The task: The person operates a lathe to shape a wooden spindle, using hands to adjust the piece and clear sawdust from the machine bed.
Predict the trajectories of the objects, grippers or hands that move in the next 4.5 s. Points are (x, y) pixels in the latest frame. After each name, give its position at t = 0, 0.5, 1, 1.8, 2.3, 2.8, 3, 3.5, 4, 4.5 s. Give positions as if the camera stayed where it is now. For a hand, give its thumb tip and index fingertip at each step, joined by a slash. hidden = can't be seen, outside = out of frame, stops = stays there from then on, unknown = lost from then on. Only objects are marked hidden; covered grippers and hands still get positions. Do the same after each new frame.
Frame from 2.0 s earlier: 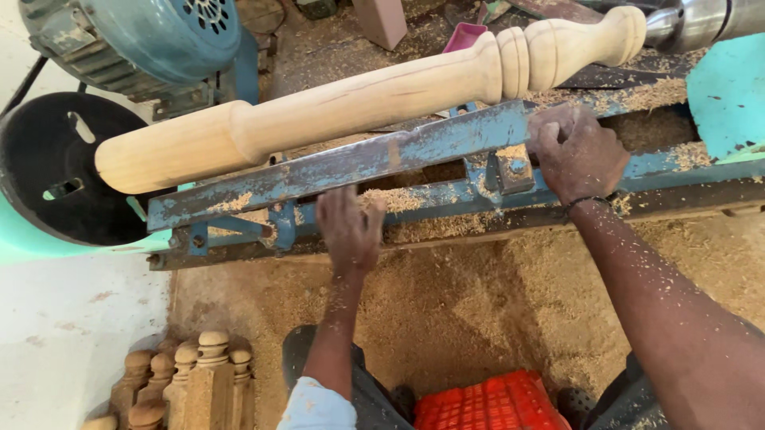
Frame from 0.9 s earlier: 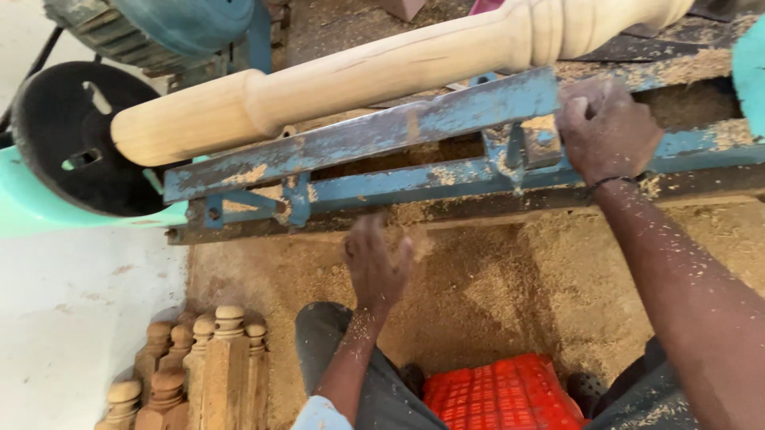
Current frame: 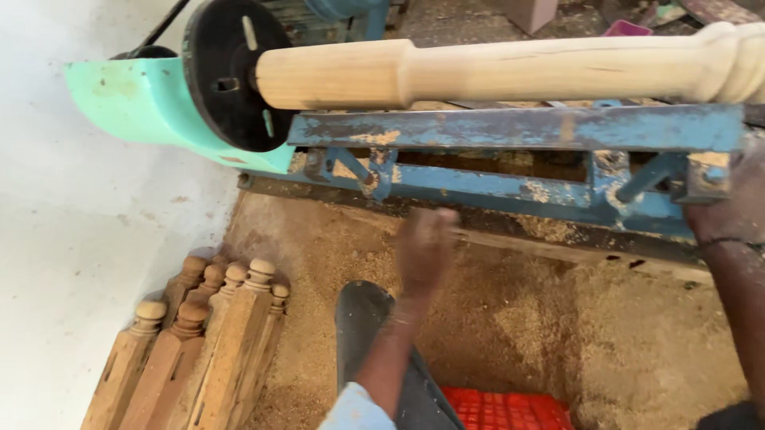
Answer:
reddish-brown sandpaper piece: hidden hidden hidden (753, 139) (718, 143) (724, 143) (716, 143) (711, 142) (721, 143) (728, 144)
left hand: (451, 214)/(445, 225) (346, 171)/(313, 148) (330, 152)/(338, 148) (360, 211)/(362, 213) (471, 117)/(442, 99) (442, 141)/(431, 144) (446, 128)/(435, 129) (499, 127)/(486, 114) (568, 149)/(552, 126) (575, 151)/(555, 122)
right hand: (692, 147)/(709, 164) (684, 155)/(706, 168) (681, 153)/(707, 164) (695, 152)/(732, 165) (689, 159)/(720, 180) (706, 151)/(727, 170) (710, 150)/(733, 157) (707, 147)/(731, 151) (707, 153)/(735, 160) (693, 153)/(730, 166)

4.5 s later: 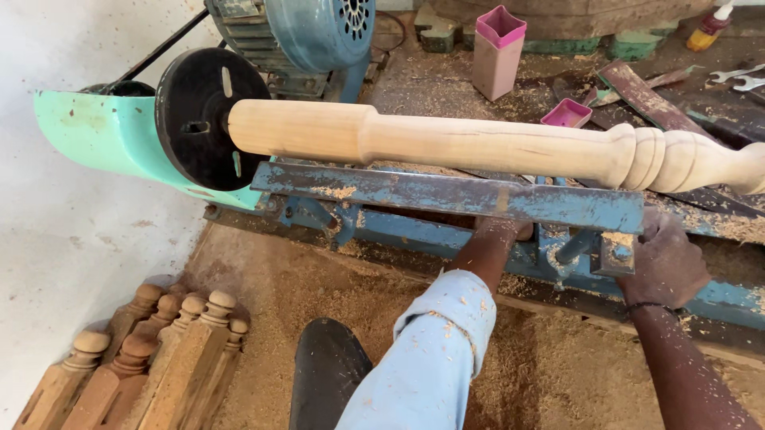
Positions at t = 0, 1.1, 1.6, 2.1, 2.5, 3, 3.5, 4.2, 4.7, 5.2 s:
left hand: (530, 212)/(514, 183) (521, 295)/(517, 255) (532, 266)/(527, 217) (528, 271)/(511, 239) (502, 258)/(503, 197) (465, 209)/(458, 184) (486, 183)/(474, 160) (488, 204)/(475, 188) (461, 203)/(459, 215) (492, 245)/(469, 212)
right hand: (625, 225)/(655, 239) (626, 225)/(654, 237) (633, 222)/(654, 229) (641, 220)/(653, 230) (640, 219)/(661, 225) (640, 218)/(655, 225) (637, 220)/(658, 226) (640, 217)/(655, 226) (638, 220)/(654, 230) (627, 214)/(652, 226)

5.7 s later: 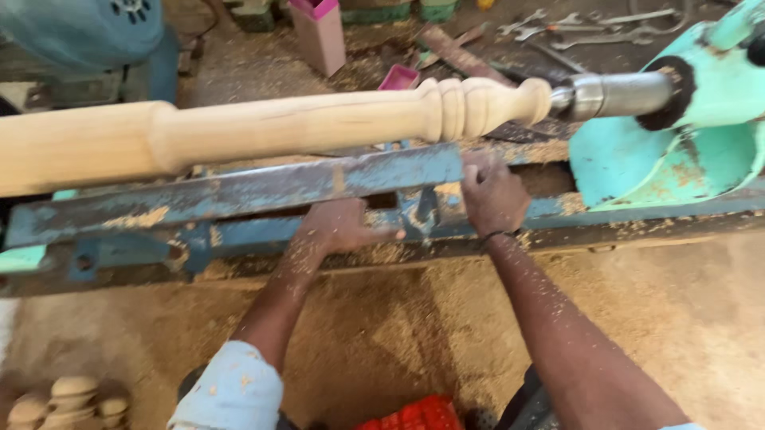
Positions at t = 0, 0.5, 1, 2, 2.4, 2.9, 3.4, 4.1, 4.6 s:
reddish-brown sandpaper piece: (477, 164) (481, 158) (489, 166) (456, 176) (452, 179) (476, 162) (469, 162) (475, 163) (462, 166)
left hand: (399, 234)/(352, 232) (390, 243)/(362, 212) (377, 249)/(362, 221) (369, 251)/(357, 228) (368, 251)/(357, 229) (349, 181)/(354, 188) (381, 242)/(348, 194) (289, 207)/(239, 196) (365, 191)/(344, 178)
right hand: (476, 167)/(487, 172) (465, 165)/(489, 172) (486, 163)/(488, 172) (471, 188)/(506, 172) (467, 190)/(499, 168) (459, 169)/(480, 174) (472, 165)/(488, 165) (473, 167)/(488, 170) (475, 166)/(494, 158)

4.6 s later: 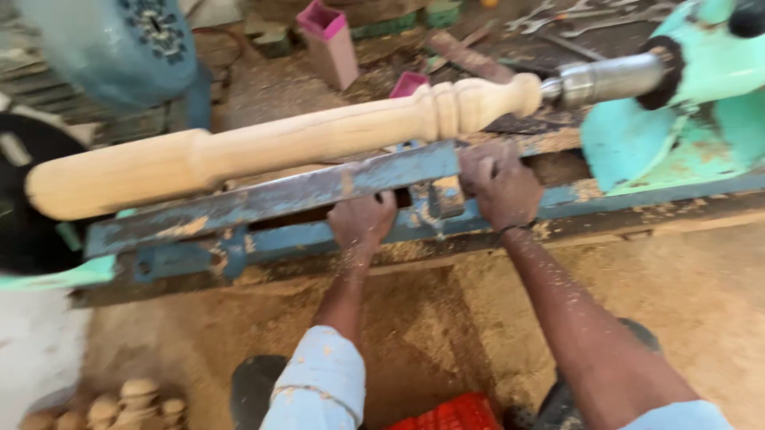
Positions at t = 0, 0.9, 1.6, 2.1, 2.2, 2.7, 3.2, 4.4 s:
reddish-brown sandpaper piece: (477, 159) (491, 146) (710, 157) hidden hidden hidden (495, 144) (617, 223)
left hand: (385, 187)/(366, 178) (378, 186)/(362, 176) (377, 186)/(357, 157) (377, 184)/(356, 164) (376, 186)/(357, 164) (381, 190)/(365, 167) (377, 189)/(363, 168) (377, 184)/(355, 157)
right hand: (489, 157)/(508, 149) (474, 153)/(468, 147) (693, 148)/(715, 140) (476, 177)/(498, 203) (479, 185)/(485, 195) (486, 175)/(490, 188) (472, 163)/(487, 171) (649, 218)/(655, 229)

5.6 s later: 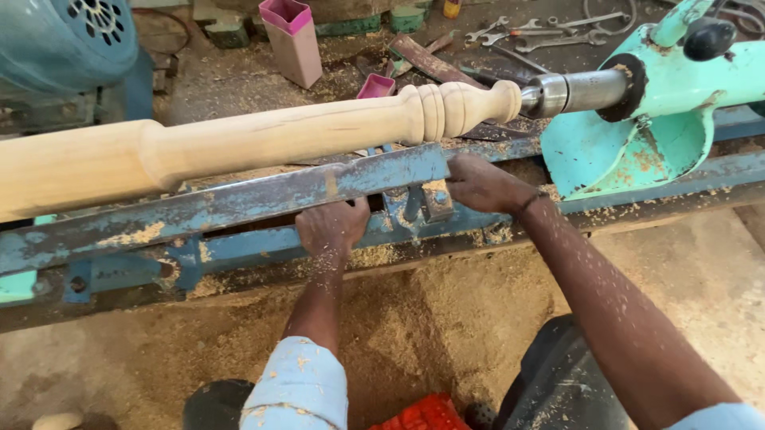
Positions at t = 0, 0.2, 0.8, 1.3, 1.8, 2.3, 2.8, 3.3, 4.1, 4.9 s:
reddish-brown sandpaper piece: (457, 165) (503, 173) (633, 166) (623, 133) (602, 130) (604, 134) hidden hidden hidden hidden
left hand: (354, 191)/(326, 173) (353, 191)/(322, 170) (355, 200)/(341, 220) (499, 293)/(492, 272) (454, 186)/(398, 177) (473, 186)/(426, 185) (448, 188)/(428, 190) (471, 190)/(446, 181) (548, 222)/(508, 175) (509, 199)/(450, 213)
right hand: (447, 184)/(453, 189) (496, 187)/(487, 171) (654, 157)/(645, 171) (611, 121)/(629, 116) (591, 124)/(619, 116) (591, 130)/(627, 118) (605, 125)/(610, 121) (589, 126)/(595, 125) (592, 131)/(598, 140) (605, 120)/(615, 115)

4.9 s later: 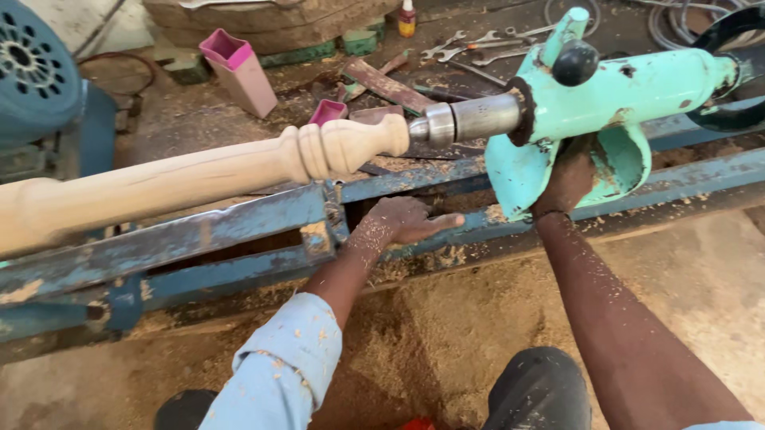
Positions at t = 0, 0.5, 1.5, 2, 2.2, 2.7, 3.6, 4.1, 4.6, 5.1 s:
left hand: (458, 225)/(409, 236) (438, 218)/(406, 203) (433, 212)/(393, 243) (426, 201)/(408, 204) (409, 186)/(404, 190) (435, 239)/(395, 215) (441, 208)/(414, 229) (513, 219)/(494, 197) (457, 220)/(417, 243) (447, 259)/(432, 218)
right hand: (566, 135)/(580, 128) (559, 136)/(582, 128) (568, 142)/(575, 140) (556, 140)/(577, 135) (562, 140)/(579, 134) (560, 139)/(588, 130) (555, 141)/(575, 145) (555, 140)/(576, 146) (553, 143)/(571, 146) (550, 146)/(570, 154)

